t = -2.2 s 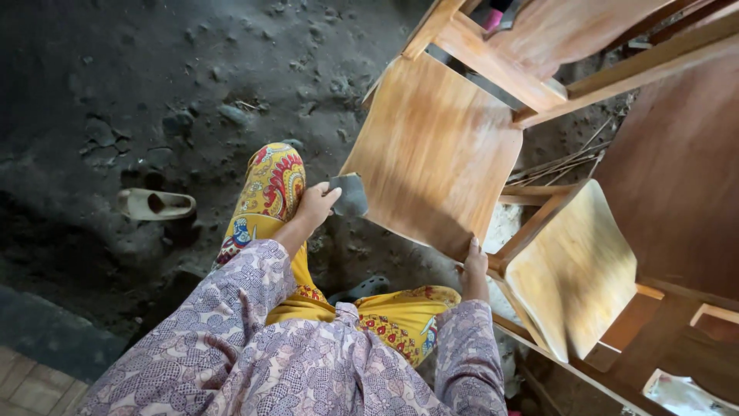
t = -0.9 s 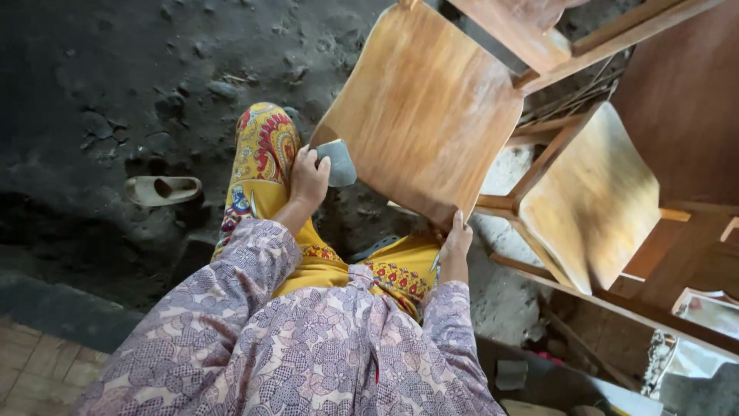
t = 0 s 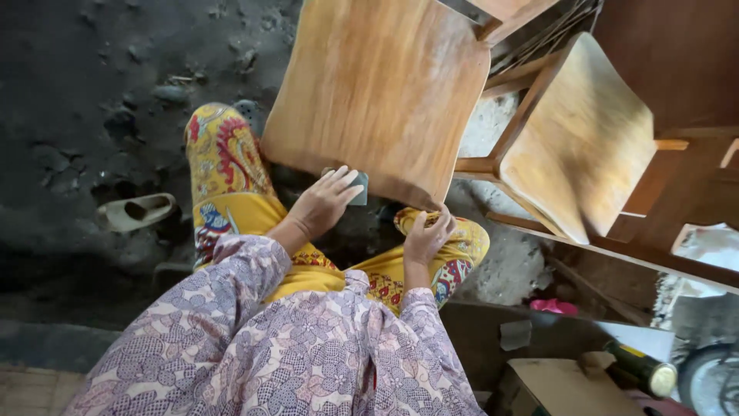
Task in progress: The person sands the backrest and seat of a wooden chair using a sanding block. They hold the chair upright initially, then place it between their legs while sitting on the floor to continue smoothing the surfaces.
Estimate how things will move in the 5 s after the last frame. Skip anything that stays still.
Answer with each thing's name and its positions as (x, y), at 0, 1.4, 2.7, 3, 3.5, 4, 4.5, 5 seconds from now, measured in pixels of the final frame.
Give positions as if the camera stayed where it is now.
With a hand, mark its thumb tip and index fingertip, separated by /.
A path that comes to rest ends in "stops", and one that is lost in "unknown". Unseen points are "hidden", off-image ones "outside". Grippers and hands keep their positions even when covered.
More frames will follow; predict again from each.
grey sanding block: (354, 187) (355, 184) (410, 186) (372, 186) (405, 86) (387, 95) (380, 60) (371, 56)
orange-brown wooden chair: (390, 76) (391, 87) (391, 87) (396, 82) (388, 61) (386, 61) (379, 58) (376, 57)
left hand: (351, 196)/(359, 189) (348, 171)/(352, 170) (321, 130)/(314, 116) (308, 107)/(285, 84) (294, 90)/(279, 87) (290, 80)/(282, 104) (288, 77)/(280, 102) (288, 74)/(280, 99)
right hand: (424, 214)/(439, 204) (381, 187)/(392, 172) (403, 183)/(411, 161) (362, 197)/(376, 172) (391, 104)/(405, 78) (382, 107)/(383, 87) (375, 73)/(373, 56) (369, 70)/(368, 50)

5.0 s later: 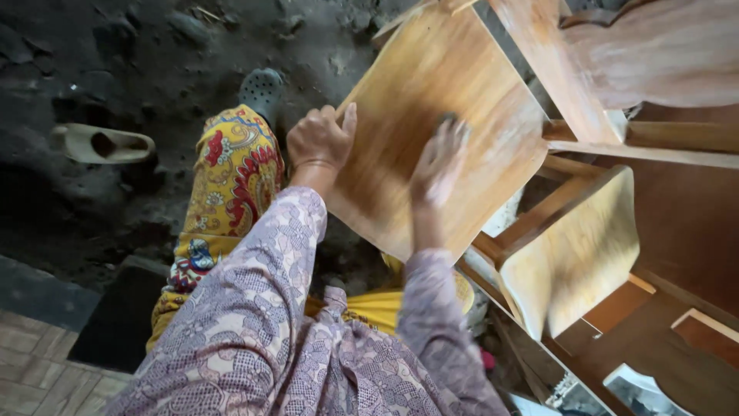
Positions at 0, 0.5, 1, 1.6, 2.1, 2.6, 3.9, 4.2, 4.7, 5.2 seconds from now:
grey sanding block: (449, 129) (423, 166) (495, 70) (389, 199) (483, 60) (413, 173) (407, 218) (430, 193) (518, 103) (412, 233)
orange-brown wooden chair: (448, 120) (447, 121) (440, 123) (441, 124) (443, 122) (443, 126) (442, 131) (445, 132) (453, 133) (450, 142)
right hand: (439, 140)/(450, 124) (401, 172)/(426, 153) (483, 68)/(504, 55) (368, 207)/(394, 183) (463, 67)/(490, 48) (392, 184)/(418, 163) (388, 223)/(416, 206) (411, 199)/(442, 182) (499, 107)/(530, 94) (391, 237)/(423, 219)

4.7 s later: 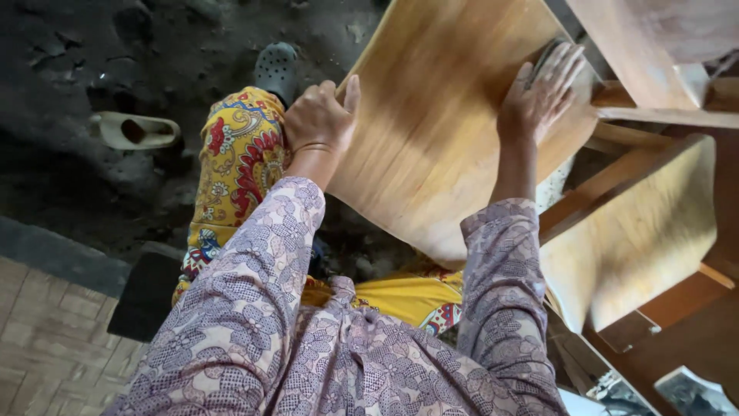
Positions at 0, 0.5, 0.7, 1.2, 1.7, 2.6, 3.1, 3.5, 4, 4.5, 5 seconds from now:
grey sanding block: (552, 60) (424, 215) (458, 184) (570, 72) (418, 220) (506, 137) (447, 168) (539, 49) (398, 188) (482, 71) (459, 99)
right hand: (529, 67)/(568, 48) (401, 219)/(435, 200) (436, 190)/(466, 172) (548, 75)/(588, 61) (396, 224)/(430, 205) (482, 143)/(519, 126) (422, 173)/(458, 154) (511, 52)/(555, 35) (375, 199)/(410, 173) (457, 83)/(490, 58) (438, 116)/(468, 89)

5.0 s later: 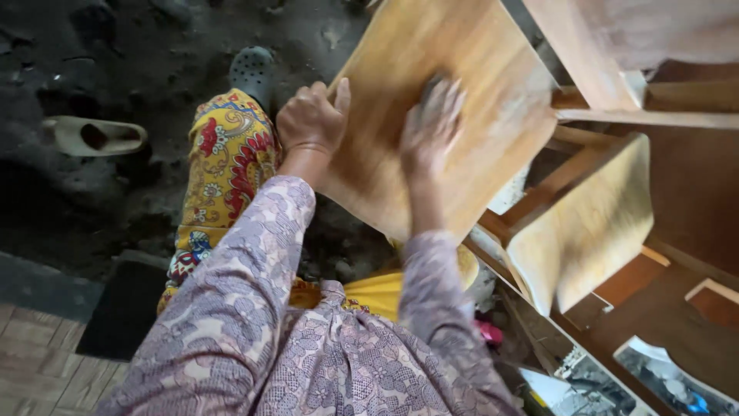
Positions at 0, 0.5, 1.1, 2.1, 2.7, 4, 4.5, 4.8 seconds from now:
grey sanding block: (436, 92) (383, 212) (374, 235) (399, 251) (365, 209) (436, 136) (472, 68) (369, 196)
orange-brown wooden chair: (445, 99) (444, 126) (444, 126) (444, 126) (445, 108) (458, 110) (460, 114) (452, 116)
left hand: (344, 81)/(323, 102) (349, 154)/(357, 130) (336, 218)/(350, 194) (417, 282)/(424, 249) (361, 221)/(376, 202) (433, 154)/(447, 131) (462, 88)/(479, 59) (368, 210)/(379, 183)
right hand: (417, 108)/(444, 83) (365, 226)/(382, 199) (362, 242)/(374, 223) (393, 236)/(382, 232) (468, 202)/(487, 203) (474, 212)/(494, 212) stops

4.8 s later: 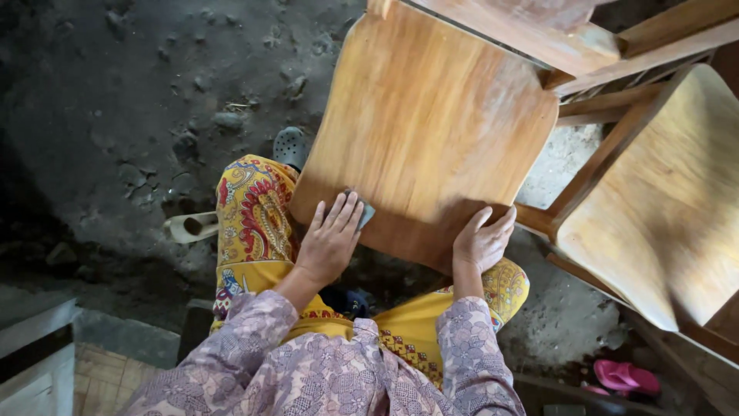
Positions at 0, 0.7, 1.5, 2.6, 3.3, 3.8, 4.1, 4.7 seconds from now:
grey sanding block: (358, 213) (431, 36) (362, 166) (348, 174) (339, 126) (350, 194) (422, 83) (403, 190)
left hand: (361, 227)/(364, 199) (434, 58)/(431, 26) (363, 182)/(366, 156) (347, 191)/(350, 161) (337, 145)/(339, 110) (352, 208)/(353, 182) (418, 104)/(425, 70) (396, 203)/(408, 179)

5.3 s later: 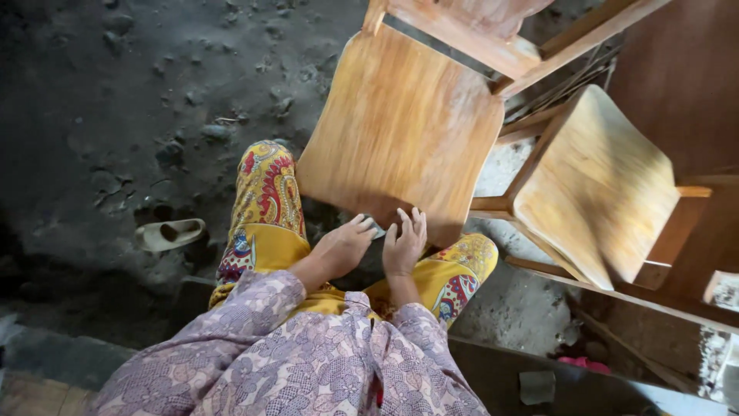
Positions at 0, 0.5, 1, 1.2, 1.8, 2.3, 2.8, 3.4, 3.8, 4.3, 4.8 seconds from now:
grey sanding block: (371, 228) (369, 208) (385, 199) (387, 195) (385, 207) (420, 118) (392, 184) (436, 94) (436, 99) (448, 147) (466, 140)
orange-brown wooden chair: (409, 125) (409, 125) (409, 125) (409, 125) (409, 125) (400, 112) (396, 114) (400, 100) (400, 98) (406, 106) (408, 112)
left hand: (373, 239)/(379, 227) (362, 202)/(357, 200) (374, 201)/(377, 206) (377, 199)/(378, 206) (341, 146)/(335, 120) (336, 144)/(331, 118) (323, 128)/(309, 116) (325, 130)/(307, 106) stops
right hand: (395, 226)/(399, 208) (370, 211)/(376, 197) (379, 203)/(382, 196) (387, 196)/(379, 200) (379, 218)/(381, 196) (412, 126)/(416, 108) (388, 196)/(390, 178) (424, 105)/(434, 84) (426, 110)/(435, 91) (441, 157)/(450, 138) (460, 151)/(468, 133)

